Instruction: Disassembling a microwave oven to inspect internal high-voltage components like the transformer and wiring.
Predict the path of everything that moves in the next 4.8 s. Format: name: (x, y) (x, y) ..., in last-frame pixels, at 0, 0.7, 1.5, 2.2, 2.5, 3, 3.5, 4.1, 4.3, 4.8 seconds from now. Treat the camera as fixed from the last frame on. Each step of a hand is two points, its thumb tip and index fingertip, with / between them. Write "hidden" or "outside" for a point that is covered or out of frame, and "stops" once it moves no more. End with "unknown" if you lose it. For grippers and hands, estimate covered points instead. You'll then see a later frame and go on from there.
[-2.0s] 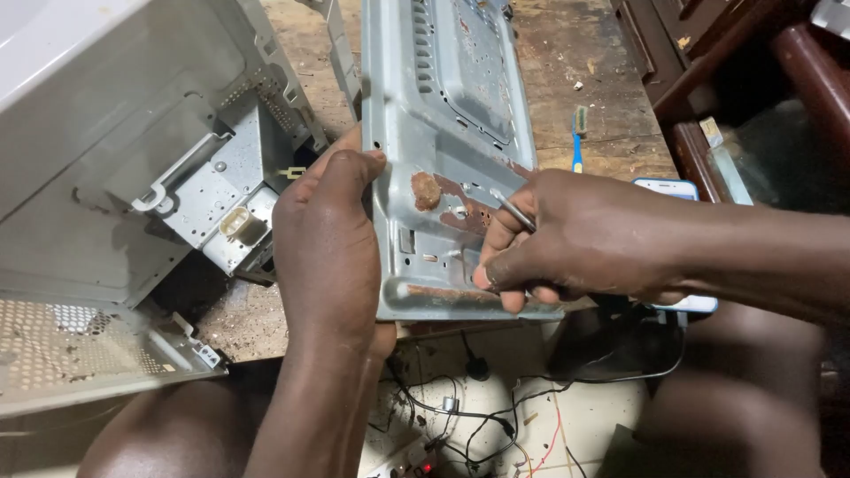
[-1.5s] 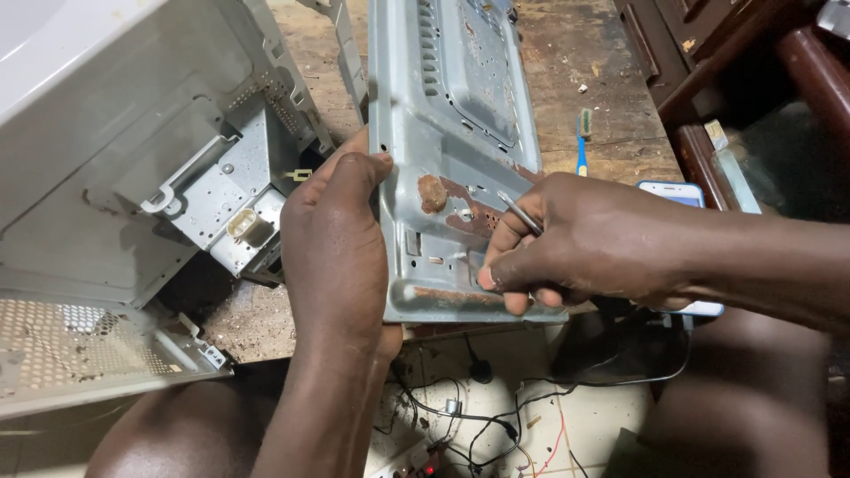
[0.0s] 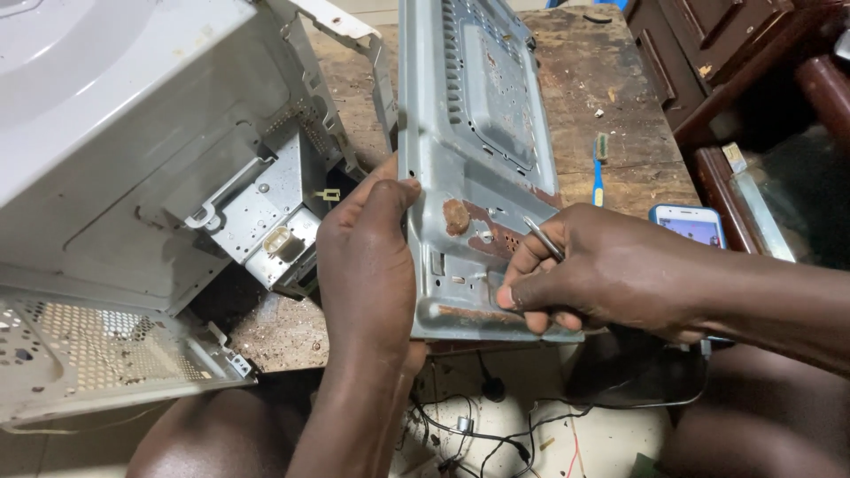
right hand: (510, 307)/(520, 318) (506, 299)/(530, 325) (505, 301)/(543, 336) (514, 308)/(520, 318) (517, 308)/(520, 319) (514, 307)/(524, 317) (514, 312)/(524, 316) (507, 304)/(541, 333) (511, 313)/(524, 318) (512, 312)/(527, 314)

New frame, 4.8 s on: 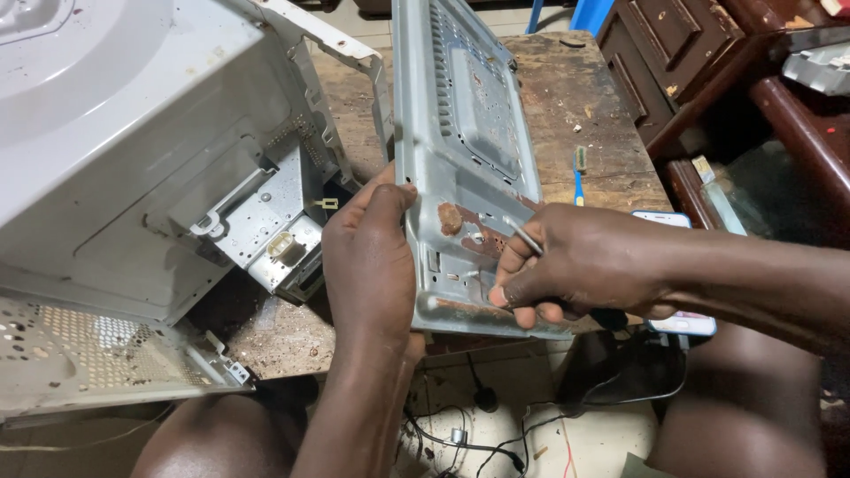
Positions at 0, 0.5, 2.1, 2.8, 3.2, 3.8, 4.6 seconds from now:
black-handled screwdriver: (534, 244) (537, 242) outside (601, 315) (607, 318) (602, 310) (555, 316)
left hand: (402, 204)/(408, 160) (400, 204)/(412, 159) (394, 208)/(392, 170) (394, 214)/(406, 171) (391, 212)/(402, 171) (394, 215)/(402, 172) (394, 220)/(397, 174)
right hand: (502, 310)/(516, 311) (502, 309)/(515, 308) outside (589, 323)/(577, 320) (599, 325)/(584, 330) (593, 315)/(582, 323) (601, 299)/(620, 311)

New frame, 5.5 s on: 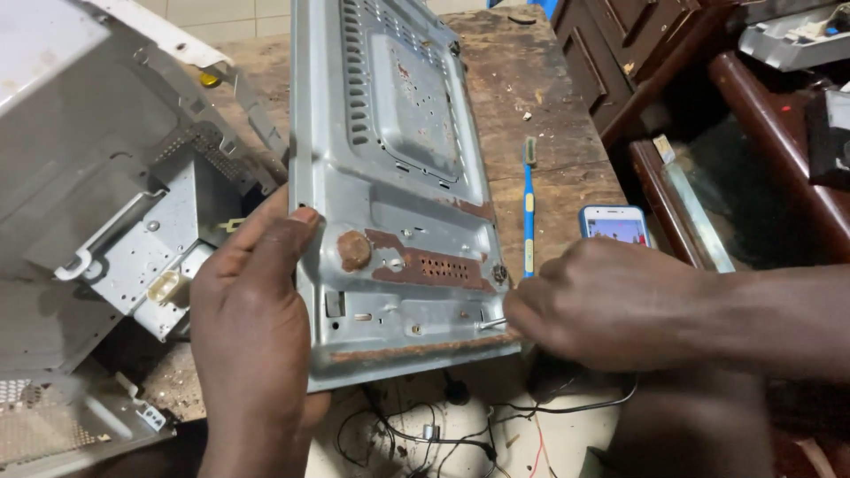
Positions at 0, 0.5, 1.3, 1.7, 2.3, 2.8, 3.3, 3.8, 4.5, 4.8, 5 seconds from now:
black-handled screwdriver: (503, 321) (494, 319) (526, 315) (505, 309) (505, 312) (510, 306) (525, 298) (532, 297) (538, 308) (541, 315) (539, 319)
left hand: (296, 234)/(311, 182) (292, 231)/(311, 176) (295, 228)/(309, 178) (290, 225)/(304, 173) (296, 223)/(315, 172) (291, 217)/(309, 167) (289, 221)/(305, 171) (282, 222)/(300, 167) (275, 227)/(298, 173) stops
right hand: (554, 310)/(558, 319) (532, 305)/(559, 315) (506, 294)/(565, 336) (549, 304)/(549, 302) (561, 291)/(559, 300) (518, 296)/(590, 345) (522, 273)/(549, 316) (506, 320)/(528, 317) (513, 328)/(533, 296) (544, 334)/(546, 325) (542, 312)/(544, 315)

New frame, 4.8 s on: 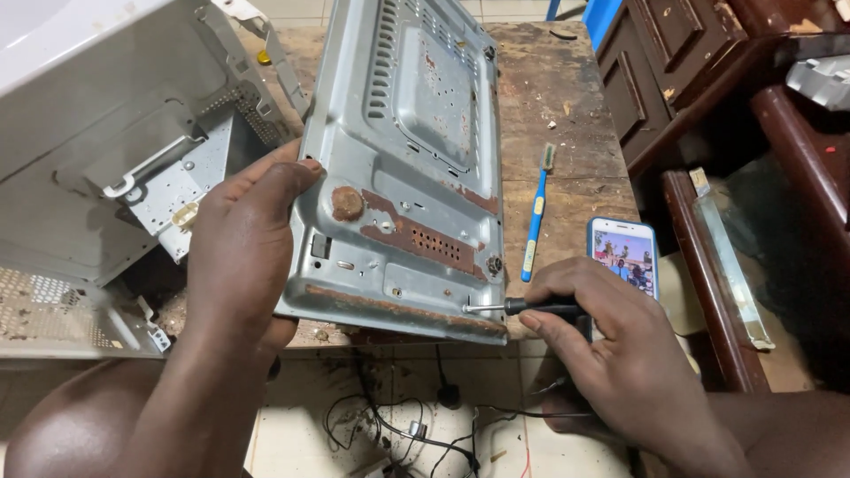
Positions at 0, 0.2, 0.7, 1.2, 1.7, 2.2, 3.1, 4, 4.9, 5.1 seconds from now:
black-handled screwdriver: (530, 305) (528, 310) (531, 305) (531, 297) (532, 299) (546, 278) (501, 286) stops
right hand: (529, 323)/(534, 316) (531, 302)/(534, 308) (526, 313)/(529, 304) (525, 318)/(531, 269) (529, 296)/(541, 285) (538, 293)/(560, 252) (475, 313)/(477, 318) (463, 300)/(492, 336) (467, 304)/(497, 340) (470, 310)/(475, 322)

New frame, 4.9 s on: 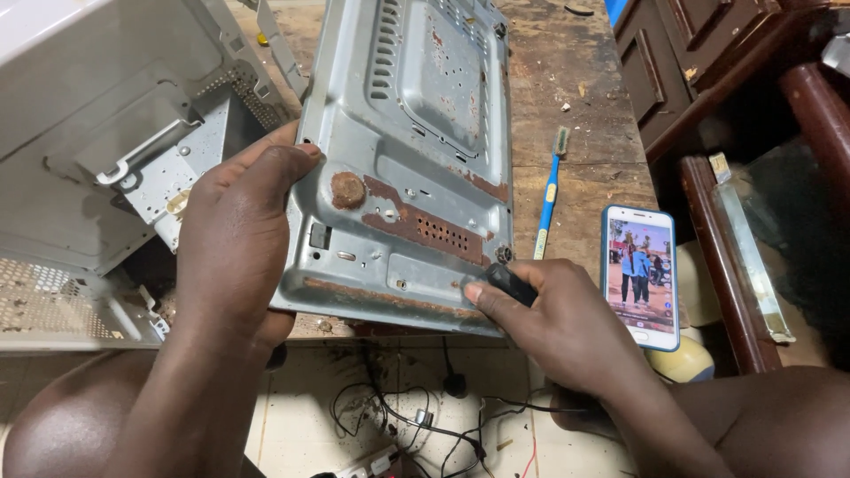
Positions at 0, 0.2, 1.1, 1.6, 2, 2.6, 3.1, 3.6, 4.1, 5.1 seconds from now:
right hand: (475, 294)/(506, 332) (478, 301)/(483, 314) (477, 304)/(485, 312) (479, 304)/(482, 311) (475, 303)/(482, 314) (477, 303)/(485, 316) (473, 297)/(481, 315) (475, 295)/(500, 331) (478, 307)/(483, 316) (479, 303)/(482, 314)

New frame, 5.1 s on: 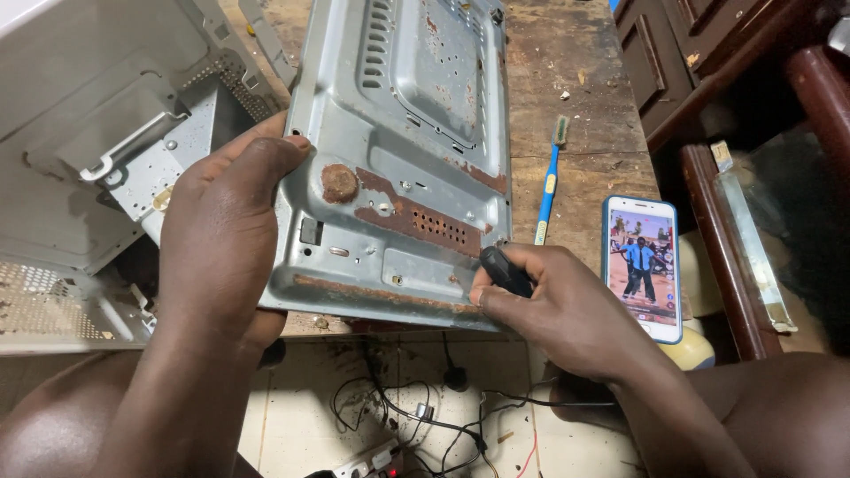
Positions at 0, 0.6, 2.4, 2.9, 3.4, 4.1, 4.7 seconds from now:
rusty grey metal microwave base panel: (401, 155) (399, 154) (431, 132) (414, 145) stops
black-handled screwdriver: (505, 271) (503, 271) hidden (596, 162) (518, 197) (555, 200) (546, 204)
left hand: (281, 156)/(311, 114) (279, 157)/(309, 115) (314, 167)/(332, 132) (309, 163)/(340, 128) (299, 159)/(341, 159) (305, 153)/(333, 182) (301, 150)/(327, 183)

